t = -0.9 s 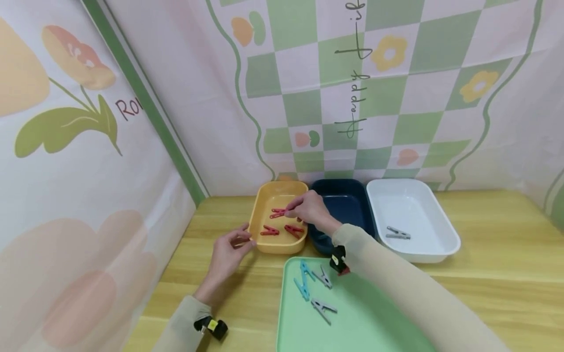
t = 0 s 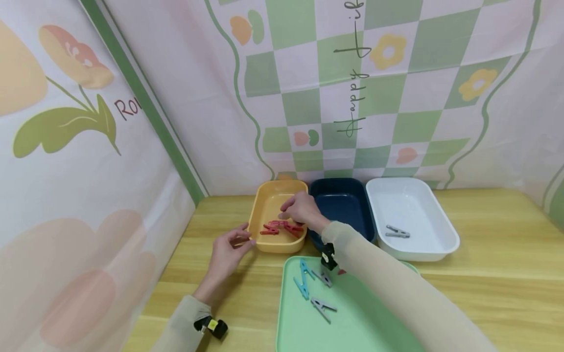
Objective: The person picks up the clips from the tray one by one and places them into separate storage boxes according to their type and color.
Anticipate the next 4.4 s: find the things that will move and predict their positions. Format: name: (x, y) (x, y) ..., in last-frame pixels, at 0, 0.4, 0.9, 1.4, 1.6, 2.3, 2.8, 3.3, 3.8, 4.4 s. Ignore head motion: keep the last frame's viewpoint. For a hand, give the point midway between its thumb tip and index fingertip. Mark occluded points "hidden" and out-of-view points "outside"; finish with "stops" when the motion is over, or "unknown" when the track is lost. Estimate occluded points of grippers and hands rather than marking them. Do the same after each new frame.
right hand: (292, 213) (292, 213) (293, 226) (316, 243) (326, 251) (340, 282) (337, 301) (340, 307) (341, 313) (340, 307)

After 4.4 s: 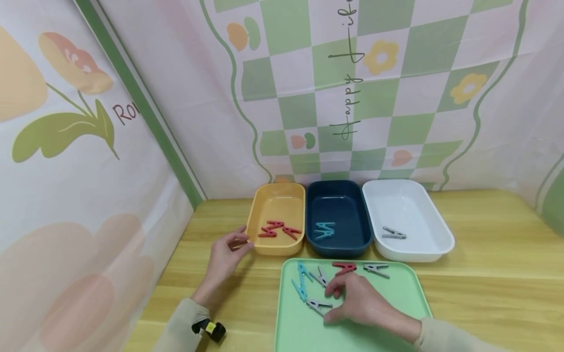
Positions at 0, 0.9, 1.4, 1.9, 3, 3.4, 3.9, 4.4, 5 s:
gray clip: (317, 307) (319, 303) (321, 299) (322, 291) (352, 249) (374, 238) (393, 228) (396, 221) (392, 217)
right hand: (337, 308) (339, 303) (338, 296) (340, 287) (374, 246) (396, 237) (414, 230) (417, 221) (413, 216)

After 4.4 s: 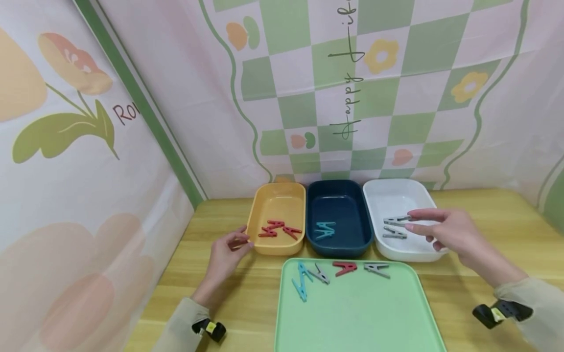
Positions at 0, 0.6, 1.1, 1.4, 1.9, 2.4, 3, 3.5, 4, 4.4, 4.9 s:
gray clip: (397, 221) (393, 217) (391, 216) (387, 228) stops
right hand: (418, 221) (414, 216) (411, 215) (411, 219) (409, 222) (401, 242) (391, 265) (392, 270) stops

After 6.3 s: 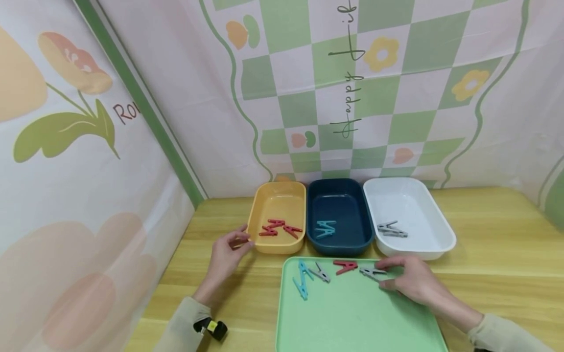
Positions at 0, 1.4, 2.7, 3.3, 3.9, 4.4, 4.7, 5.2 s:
gray clip: (372, 273) (371, 267) (404, 220) (401, 210) (398, 210) (395, 211) (395, 220) (395, 220)
right hand: (389, 275) (391, 266) (426, 222) (421, 211) (417, 210) (414, 210) (413, 209) (414, 216)

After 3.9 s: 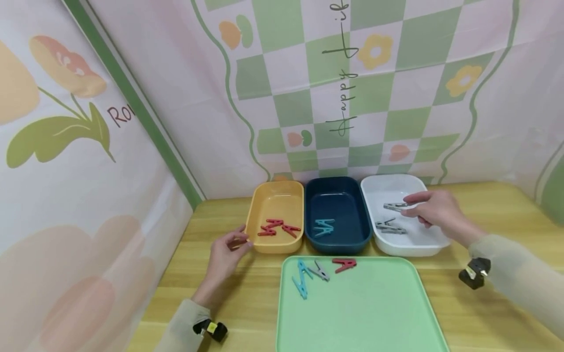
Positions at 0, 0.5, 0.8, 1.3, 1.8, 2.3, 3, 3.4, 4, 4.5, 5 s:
right hand: (414, 207) (411, 207) (411, 205) (411, 212) (400, 235) (384, 260) (367, 268) (361, 266) (357, 273) stops

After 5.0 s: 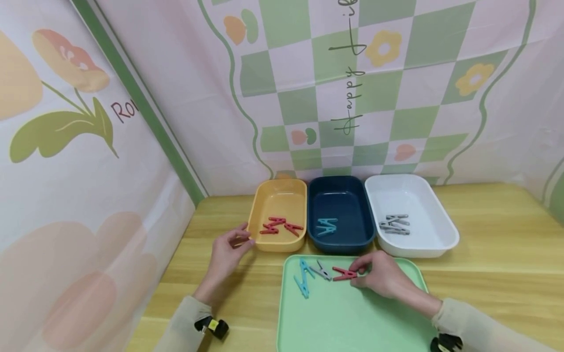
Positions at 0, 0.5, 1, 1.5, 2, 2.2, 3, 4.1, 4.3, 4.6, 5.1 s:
red clip: (345, 275) (346, 272) (346, 268) (340, 252) (330, 233) (324, 227) (301, 216) (275, 211) (272, 212) stops
right hand: (361, 278) (362, 274) (362, 270) (357, 254) (347, 236) (341, 229) (318, 217) (290, 211) (287, 212) stops

